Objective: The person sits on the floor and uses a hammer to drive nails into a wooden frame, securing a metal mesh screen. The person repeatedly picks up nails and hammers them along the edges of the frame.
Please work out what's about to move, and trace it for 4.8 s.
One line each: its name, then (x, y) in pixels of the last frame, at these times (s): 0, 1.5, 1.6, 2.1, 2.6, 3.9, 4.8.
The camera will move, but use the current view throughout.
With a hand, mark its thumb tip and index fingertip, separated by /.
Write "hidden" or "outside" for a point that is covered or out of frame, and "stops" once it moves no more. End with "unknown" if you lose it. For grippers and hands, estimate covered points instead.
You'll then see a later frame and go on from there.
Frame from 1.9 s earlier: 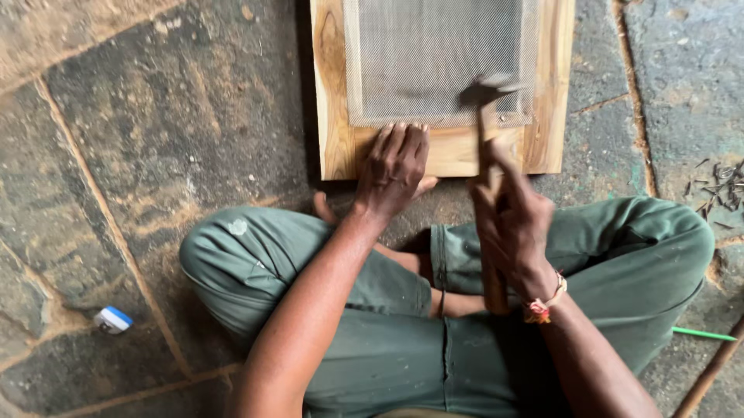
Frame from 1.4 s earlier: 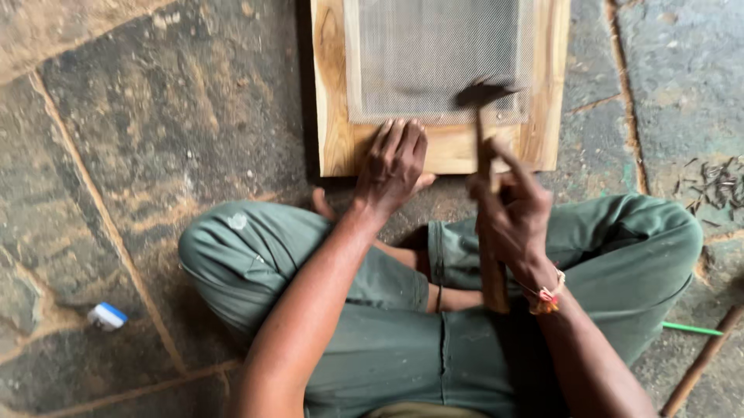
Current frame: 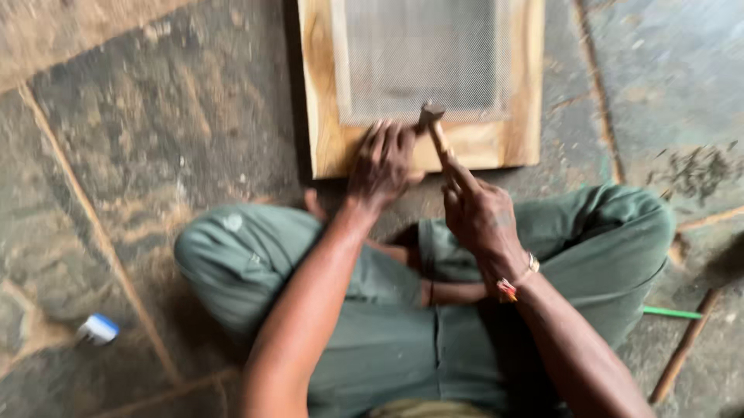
wooden-handled hammer: (453, 174) (488, 295) (488, 295) (488, 295) (488, 295) (488, 295) (519, 357)
left hand: (422, 178)/(404, 132) (417, 126)/(398, 114) (428, 128)/(413, 115) (502, 202)/(502, 191) (375, 105)/(369, 107) (346, 105)/(355, 104) (360, 90)/(359, 91)
right hand: (445, 189)/(450, 154) (713, 170)/(712, 171) (738, 173)/(734, 174) (516, 200)/(499, 204) (445, 202)/(444, 189) (460, 223)/(481, 198) (494, 373)/(547, 326)

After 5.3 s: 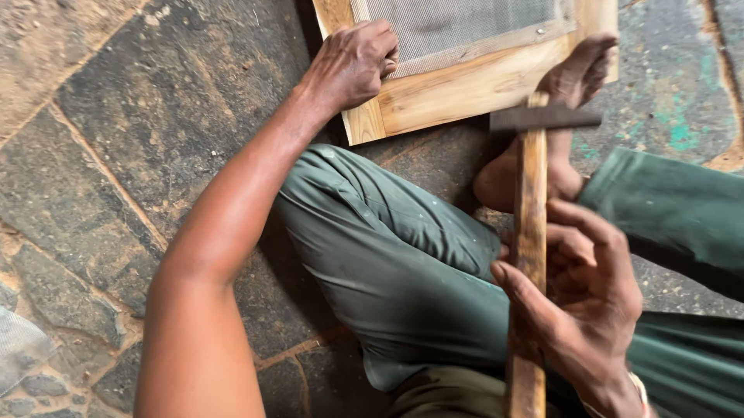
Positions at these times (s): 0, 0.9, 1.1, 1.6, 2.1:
wooden-handled hammer: (530, 255) (446, 138) stops
right hand: (500, 266)/(560, 203) (445, 177)/(451, 121) (444, 179)/(445, 122) stops

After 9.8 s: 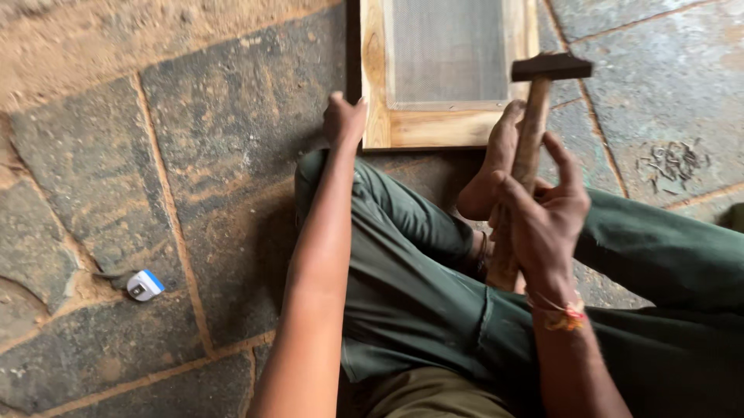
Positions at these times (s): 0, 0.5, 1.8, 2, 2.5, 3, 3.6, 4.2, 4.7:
wooden-handled hammer: (524, 168) (525, 228) (502, 225) stops
wooden frame with mesh screen: (448, 52) outside outside outside outside (536, 18) (353, 33) (364, 55) (364, 55)
left hand: (369, 93)/(338, 91) (376, 103)/(342, 88) (404, 92)/(401, 106) (475, 105)/(449, 126) outside outside/(399, 18) (327, 109)/(336, 109) (397, 131)/(387, 137) (515, 150)/(524, 114)
right hand: (501, 177)/(545, 132) (514, 222)/(504, 211) (503, 143)/(480, 146) (526, 135)/(514, 141) (595, 193)/(588, 190) (627, 207)/(623, 201) (602, 101)/(608, 87) (706, 138)/(708, 136) (659, 182)/(665, 179)

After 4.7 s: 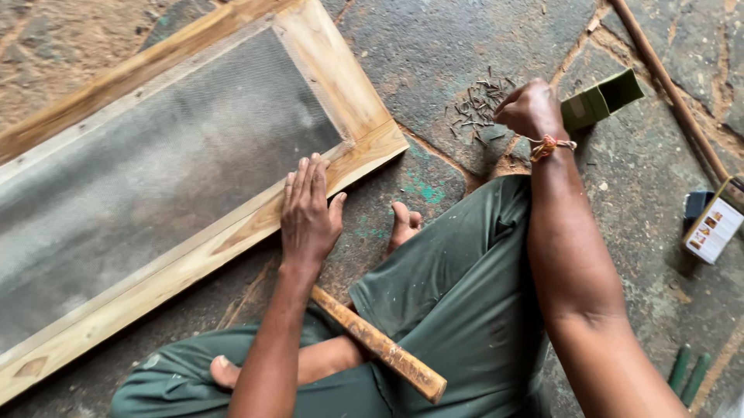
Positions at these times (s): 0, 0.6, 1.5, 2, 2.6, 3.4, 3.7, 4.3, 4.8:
wooden-handled hammer: (370, 338) (370, 338) (370, 338) (370, 338) (370, 338) (370, 338) (370, 338) (424, 296) (384, 187)
small nail: hidden hidden (405, 134) (375, 220) (340, 145) (342, 149) (342, 149) (344, 145) (345, 142)
left hand: (342, 196)/(322, 159) (346, 200)/(324, 164) (356, 186)/(351, 173) (366, 225)/(370, 219) (331, 145)/(333, 151) (335, 152)/(333, 158) (338, 151)/(335, 157) (340, 148)/(338, 151) (342, 146)/(338, 150)
right hand: (495, 114)/(499, 108) (489, 118)/(486, 112) (412, 142)/(413, 130) (378, 225)/(385, 210) (363, 152)/(362, 139) (367, 148)/(352, 142) (359, 146)/(354, 139) (402, 292)/(417, 290) (405, 200)/(400, 160)

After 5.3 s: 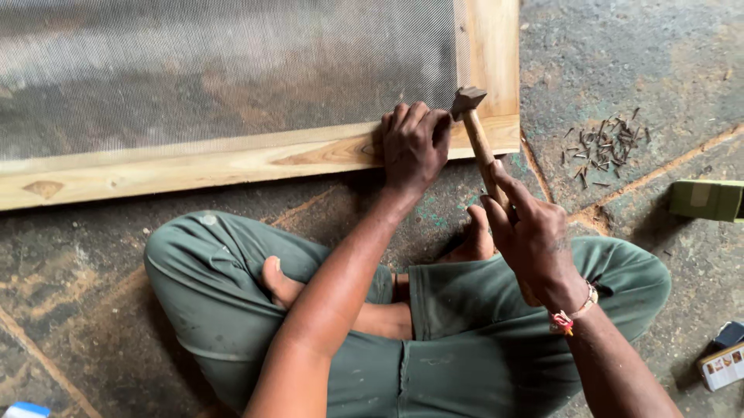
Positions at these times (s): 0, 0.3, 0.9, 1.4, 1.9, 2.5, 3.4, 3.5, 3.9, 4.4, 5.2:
wooden-handled hammer: (496, 192) (501, 191) (498, 191) (520, 187) (514, 183) (508, 187) (489, 204) (488, 229) (438, 282) stops
left hand: (449, 119)/(443, 121) (449, 119)/(442, 118) (429, 125)/(431, 87) (428, 130)/(432, 86) (426, 134)/(432, 86) (432, 126)/(428, 85) (423, 123)/(426, 85) (419, 116)/(415, 86) (427, 104)/(417, 74) (416, 96)/(405, 68) (415, 96)/(404, 66)
right hand: (484, 203)/(496, 175) (487, 202)/(504, 167) (485, 197)/(496, 167) (508, 190)/(512, 157) (503, 184)/(494, 148) (500, 201)/(511, 170) (475, 212)/(490, 187) (470, 227)/(482, 198) (509, 234)/(505, 218) (606, 159)/(603, 156) (610, 165)/(601, 162)

